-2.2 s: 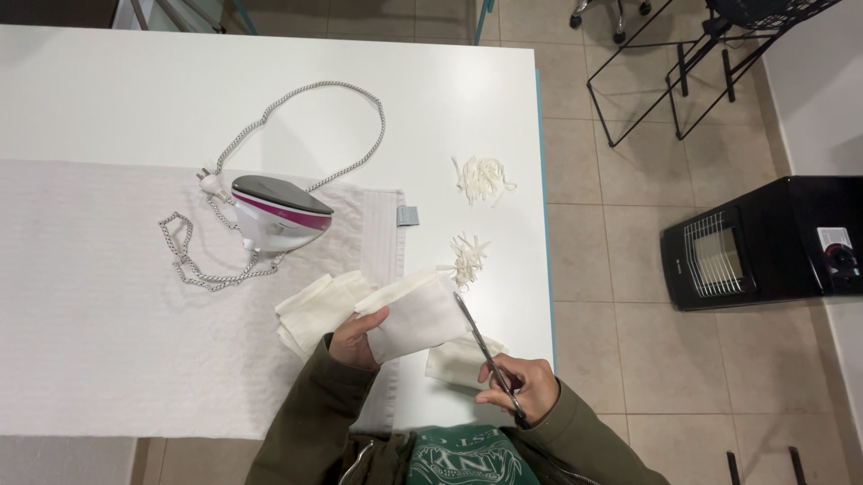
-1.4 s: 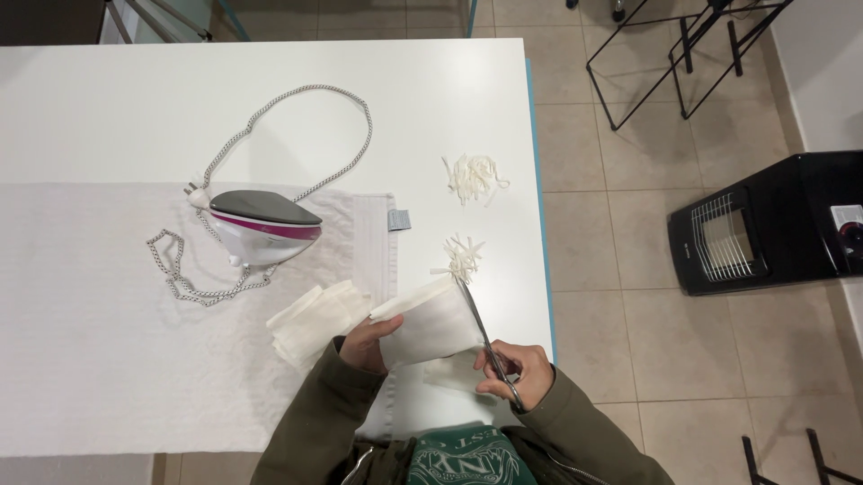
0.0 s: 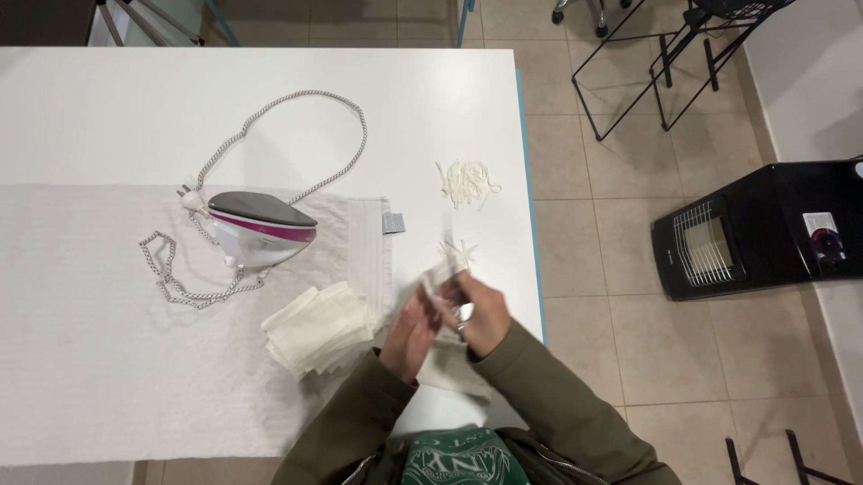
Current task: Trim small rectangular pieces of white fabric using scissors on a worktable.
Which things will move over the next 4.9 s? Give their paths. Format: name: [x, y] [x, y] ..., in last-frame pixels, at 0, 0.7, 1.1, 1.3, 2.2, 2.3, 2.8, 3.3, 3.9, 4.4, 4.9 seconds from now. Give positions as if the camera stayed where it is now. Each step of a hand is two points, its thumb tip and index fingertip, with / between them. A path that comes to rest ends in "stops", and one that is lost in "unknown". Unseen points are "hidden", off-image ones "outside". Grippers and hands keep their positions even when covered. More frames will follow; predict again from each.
metal scissors: [456, 286] [490, 358] [481, 351] [481, 351] [484, 350] [484, 350] [480, 344] [481, 343] [492, 335] [485, 310] [481, 323]
white rectangular fabric piece: [434, 294] [409, 311] [414, 317] [414, 318] [417, 317] [416, 316] [426, 316] [432, 311] [434, 317] [432, 325] [434, 331]
left hand: [415, 299]/[435, 280] [398, 310]/[409, 288] [405, 320]/[417, 300] [404, 321]/[416, 302] [408, 325]/[429, 292] [405, 325]/[425, 291] [412, 331]/[429, 301] [419, 327]/[431, 302] [424, 331]/[433, 303] [421, 323]/[427, 305] [432, 318]/[439, 320]
right hand: [438, 298]/[446, 287] [481, 403]/[479, 365] [469, 392]/[469, 364] [469, 392]/[471, 364] [474, 386]/[486, 378] [474, 386]/[486, 379] [469, 387]/[475, 366] [468, 377]/[480, 372] [478, 372]/[478, 357] [459, 344]/[465, 326] [481, 366]/[474, 343]

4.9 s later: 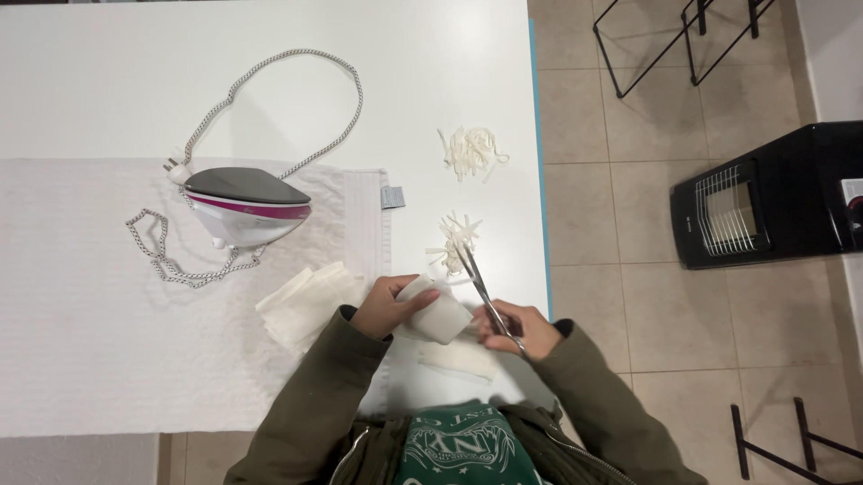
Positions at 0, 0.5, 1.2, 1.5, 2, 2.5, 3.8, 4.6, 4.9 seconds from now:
metal scissors: [485, 299] [487, 326] [482, 318] [484, 319] [496, 306] [478, 305] [508, 333] [490, 346] [492, 345]
white rectangular fabric piece: [436, 309] [446, 302] [444, 304] [445, 305] [441, 302] [325, 289] [319, 318] stops
white rectangular fabric piece: [454, 354] [454, 354] [454, 354] [454, 354] [454, 354] [454, 354] [426, 309] [424, 301] [427, 302]
left hand: [434, 295]/[441, 296] [454, 285]/[452, 286] [447, 284]/[451, 281] [448, 285]/[450, 282] [442, 281]/[442, 282] [316, 309]/[310, 284] [410, 300]/[428, 281] [407, 296]/[419, 277] [411, 297]/[421, 274]
right hand: [484, 344]/[477, 319] [486, 373]/[484, 349] [472, 354]/[482, 329] [476, 351]/[487, 331] [483, 333]/[495, 328] [476, 323]/[481, 308] [499, 376]/[497, 346] [477, 384]/[489, 373] [479, 382]/[495, 377]

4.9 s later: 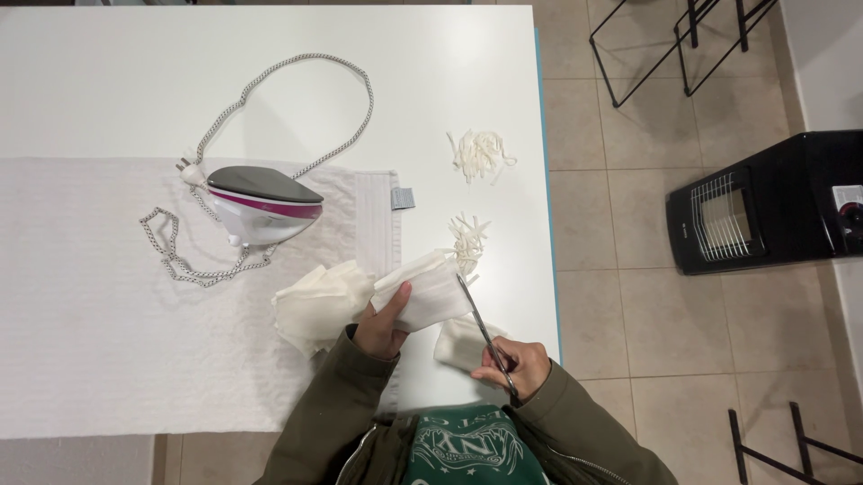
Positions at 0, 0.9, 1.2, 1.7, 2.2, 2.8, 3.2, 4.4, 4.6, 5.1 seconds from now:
metal scissors: [487, 338] [486, 316] [509, 267] [432, 270] [497, 334] [483, 334] [485, 331] [481, 318] [491, 297] [482, 305]
white rectangular fabric piece: [423, 291] [442, 286] [439, 289] [415, 287] [406, 292] [412, 295] [416, 293] [432, 292] [409, 288] [321, 294]
left hand: [407, 289]/[417, 267] [429, 284]/[437, 266] [433, 287]/[433, 266] [400, 285]/[447, 274] [387, 282]/[406, 260] [394, 286]/[412, 265] [398, 285]/[414, 264] [419, 284]/[431, 268] [394, 283]/[401, 266] [299, 288]/[269, 262]
right hand: [474, 375]/[490, 370] [469, 348]/[483, 347] [474, 297]/[489, 285] [428, 298]/[434, 285] [486, 379]/[491, 352] [470, 377]/[475, 353] [472, 367]/[484, 361] [466, 349]/[479, 347] [478, 324]/[484, 326] [480, 326]/[489, 305]

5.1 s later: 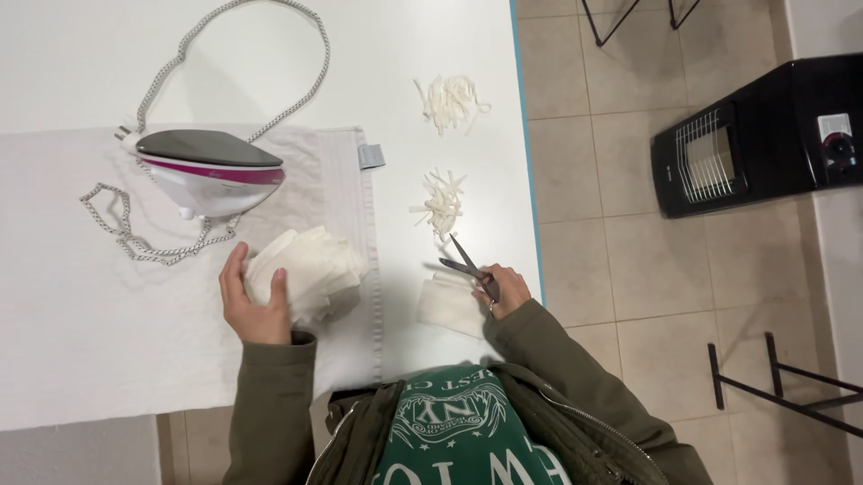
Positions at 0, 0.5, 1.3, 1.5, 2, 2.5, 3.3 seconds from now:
metal scissors: [475, 272] [484, 297] [488, 323] [482, 317] [486, 317] [478, 315] [479, 309]
white rectangular fabric piece: [452, 306] [438, 304] [402, 282] [404, 287] [409, 286] [394, 290] [397, 286]
left hand: [280, 271]/[244, 246] [440, 327]/[438, 276] [394, 281]/[407, 257] [401, 287]/[410, 261] [410, 305]/[404, 278] [378, 289]/[402, 243] [376, 283]/[400, 235]
right hand: [474, 294]/[481, 272] [472, 314]/[478, 297] [477, 374]/[478, 340] [473, 368]/[476, 336] [474, 365]/[475, 335] [468, 366]/[469, 333] [469, 354]/[485, 346]

